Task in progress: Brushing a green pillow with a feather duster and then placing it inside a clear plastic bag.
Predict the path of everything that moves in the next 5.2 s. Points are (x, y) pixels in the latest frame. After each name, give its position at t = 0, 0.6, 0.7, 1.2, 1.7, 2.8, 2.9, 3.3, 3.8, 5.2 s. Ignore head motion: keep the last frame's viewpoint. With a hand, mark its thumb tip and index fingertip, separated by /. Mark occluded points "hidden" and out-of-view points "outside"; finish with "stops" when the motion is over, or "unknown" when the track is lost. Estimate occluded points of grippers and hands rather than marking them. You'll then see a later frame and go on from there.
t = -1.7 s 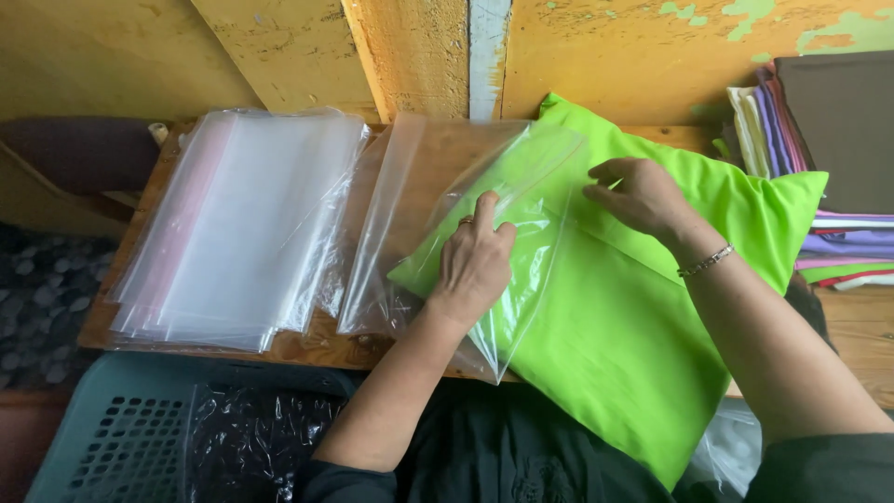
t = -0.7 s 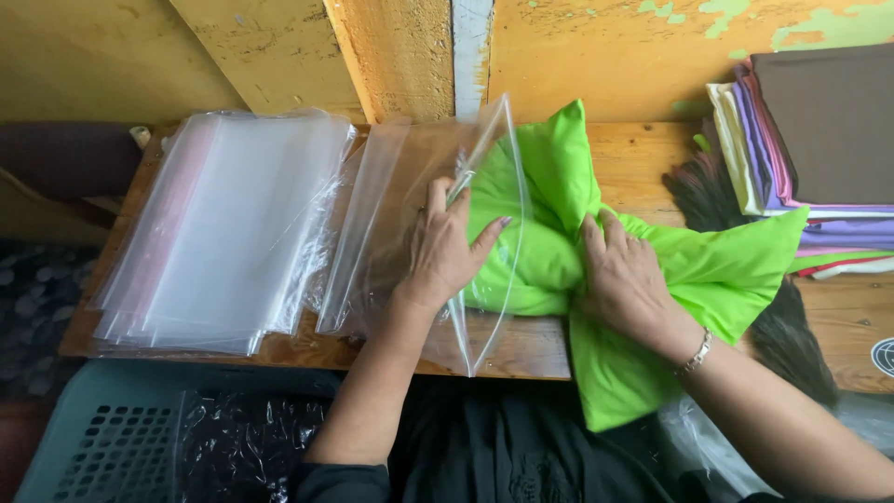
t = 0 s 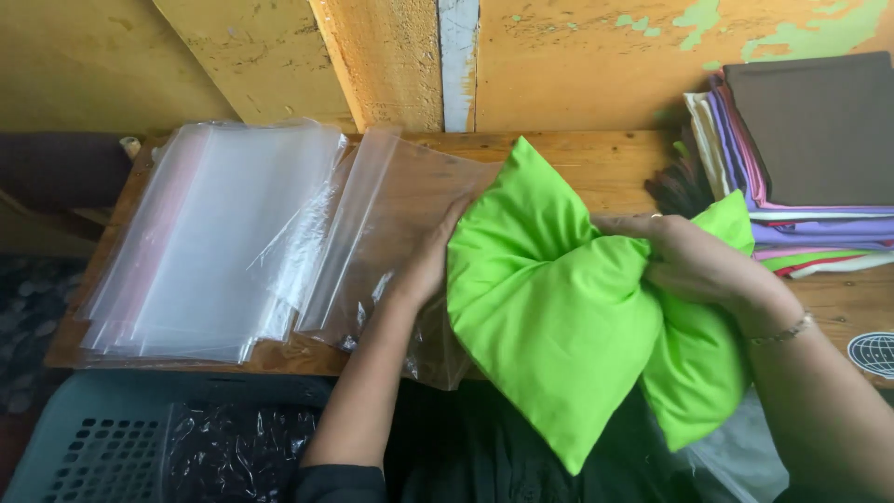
green pillow: (601, 300) (581, 286) (589, 279) (585, 272) (595, 258) (566, 285) (565, 282) (564, 280) (546, 285) (537, 274)
clear plastic zip bag: (398, 258) (406, 226) (413, 220) (427, 185) (439, 195) (433, 261) (431, 258) (428, 259) (434, 253) (440, 243)
left hand: (459, 205)/(481, 191) (488, 257)/(507, 242) (471, 273)/(502, 248) (403, 247)/(410, 241) (432, 287)/(423, 276) (568, 260)/(546, 196) (551, 255)/(529, 187) (551, 259)/(522, 189) (572, 274)/(555, 191) (536, 213)/(517, 180)
right hand: (645, 261)/(587, 221) (593, 253)/(544, 225) (595, 251)/(566, 196) (600, 242)/(547, 194) (614, 220)/(577, 167) (569, 304)/(543, 232) (570, 324)/(553, 223) (550, 186)/(564, 186) (530, 200)/(510, 138) (516, 229)/(512, 208)

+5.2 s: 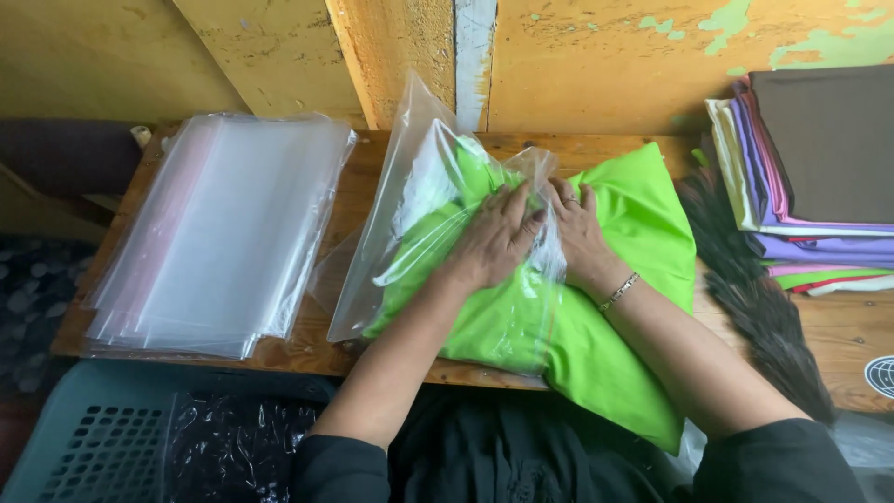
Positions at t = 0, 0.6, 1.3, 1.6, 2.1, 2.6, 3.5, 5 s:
green pillow: (548, 279) (534, 286) (533, 267) (519, 258) (510, 264) (496, 239) (507, 244) (511, 256)
clear plastic zip bag: (450, 245) (448, 244) (450, 247) (473, 240) (447, 245) (468, 227) (479, 223) (469, 236)
left hand: (549, 218)/(531, 182) (544, 211)/(522, 170) (541, 207)/(519, 165) (585, 211)/(568, 159) (587, 208)/(555, 168) (665, 255)/(631, 203) (611, 223)/(584, 180) (563, 230)/(547, 181)
right hand: (528, 233)/(524, 211) (555, 254)/(557, 218) (595, 317)/(577, 256) (577, 264)/(577, 253) (569, 315)/(546, 284) (590, 298)/(582, 269) (586, 305)/(593, 269) (610, 208)/(591, 141)

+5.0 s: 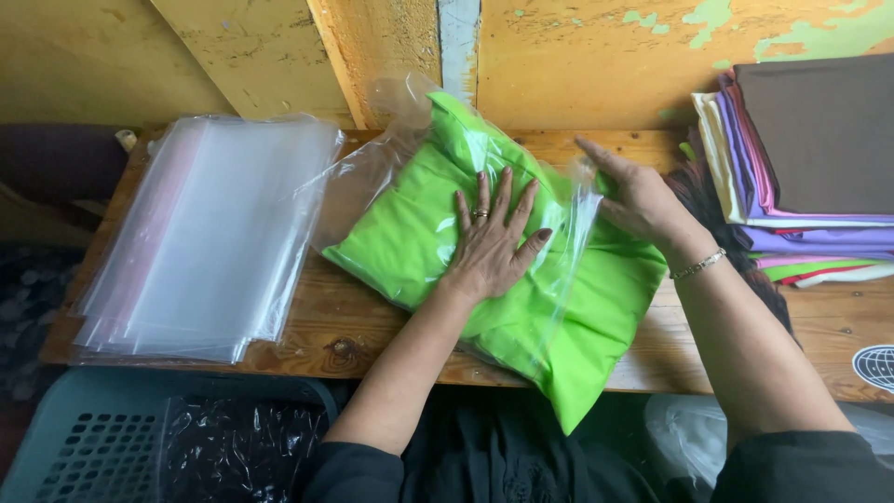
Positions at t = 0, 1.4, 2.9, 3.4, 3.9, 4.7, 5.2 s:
green pillow: (500, 254) (482, 215) (472, 269) (498, 245) (460, 250) (463, 264) (482, 280)
clear plastic zip bag: (458, 235) (477, 219) (493, 266) (512, 258) (492, 255) (498, 270) (514, 285)
left hand: (550, 227)/(534, 178) (602, 232)/(576, 174) (580, 227)/(566, 174) (550, 219)/(519, 176) (579, 261)/(556, 197) (534, 259)/(504, 208) (537, 277)/(504, 226)
right hand: (598, 204)/(578, 137) (593, 252)/(603, 225) (613, 265)/(611, 199) (599, 270)/(614, 184) (494, 367)/(523, 303) (516, 271)/(554, 233) (555, 248)/(593, 227)

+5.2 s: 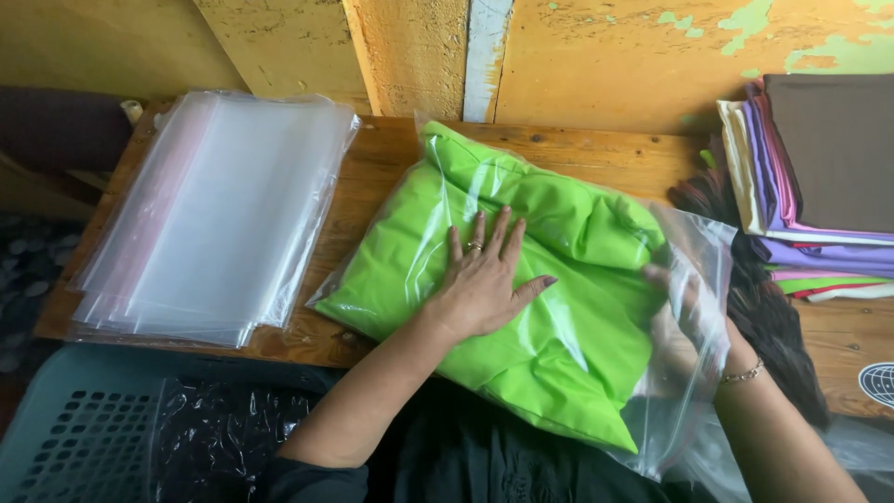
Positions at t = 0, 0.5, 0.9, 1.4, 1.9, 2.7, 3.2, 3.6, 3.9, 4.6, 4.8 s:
green pillow: (496, 279) (517, 302) (513, 279) (517, 272) (489, 280) (505, 268) (508, 264) (510, 257) (510, 260) (494, 259) (496, 262)
clear plastic zip bag: (528, 286) (542, 306) (534, 282) (538, 277) (528, 283) (527, 272) (525, 268) (520, 261) (524, 267) (512, 264) (514, 267)
left hand: (554, 280)/(520, 225) (526, 272)/(501, 249) (528, 225)/(505, 179) (526, 211)/(506, 171) (552, 219)/(542, 177) (488, 169)/(463, 154) (526, 253)/(498, 209) (517, 229)/(485, 186) (557, 262)/(528, 198) (583, 332)/(558, 241) (592, 338)/(563, 243)
right hand: (574, 251)/(610, 232) (653, 208)/(656, 205) (636, 197)/(639, 197) (570, 291)/(595, 231) (531, 264)/(532, 218) (618, 240)/(592, 195) (554, 367)/(564, 260) (602, 370)/(585, 259) (638, 407)/(640, 382) (684, 259)/(661, 282) (685, 196)/(677, 203)

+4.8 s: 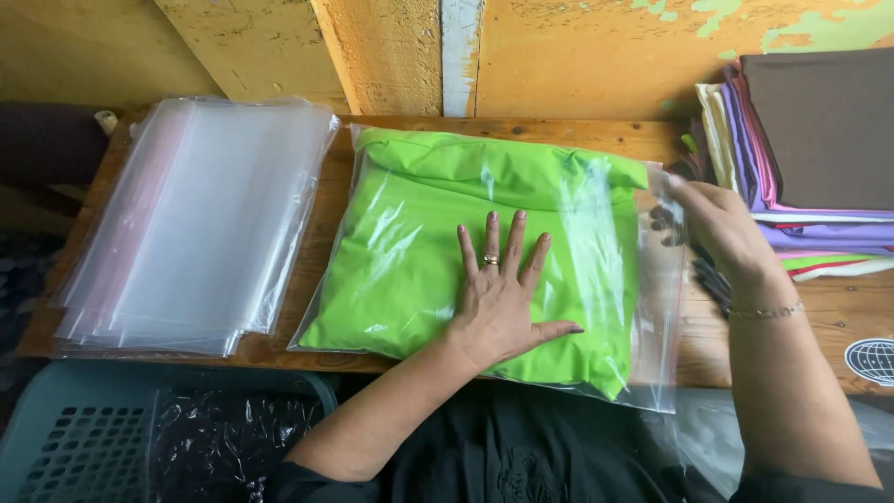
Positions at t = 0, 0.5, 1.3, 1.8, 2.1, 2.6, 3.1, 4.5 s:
green pillow: (482, 254) (498, 238) (494, 245) (489, 245) (487, 247) (485, 247) (487, 251) (465, 260)
clear plastic zip bag: (500, 258) (516, 241) (509, 245) (503, 244) (501, 246) (499, 247) (501, 251) (473, 260)
left hand: (580, 327)/(548, 233) (576, 344)/(551, 245) (524, 211)/(490, 160) (522, 221)/(492, 158) (533, 222)/(502, 157) (586, 191)/(579, 145) (581, 203)/(573, 160) (595, 205)/(600, 148)
right hand: (667, 179)/(661, 186) (642, 158)/(627, 140) (650, 145)/(635, 126) (641, 135)/(627, 143) (647, 137)/(606, 154) (639, 182)/(620, 172) (614, 187)/(616, 164) (581, 162)/(576, 179)

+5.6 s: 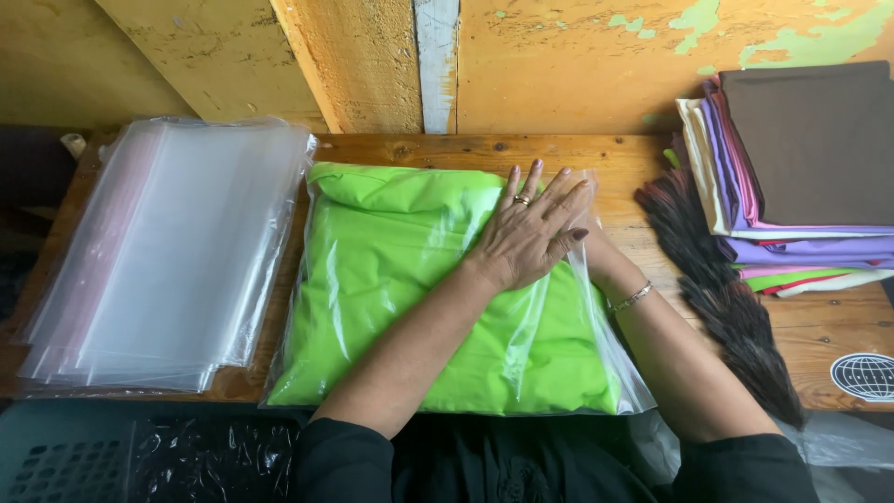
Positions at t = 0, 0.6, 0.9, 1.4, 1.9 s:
left hand: (586, 237)/(588, 182) (572, 212)/(557, 165) (574, 224)/(564, 176) (587, 239)/(558, 183) (557, 247)/(528, 191)
right hand: (548, 234)/(544, 197) (541, 240)/(538, 225) (542, 222)/(540, 217) (601, 189)/(595, 194) (611, 250)/(618, 253)

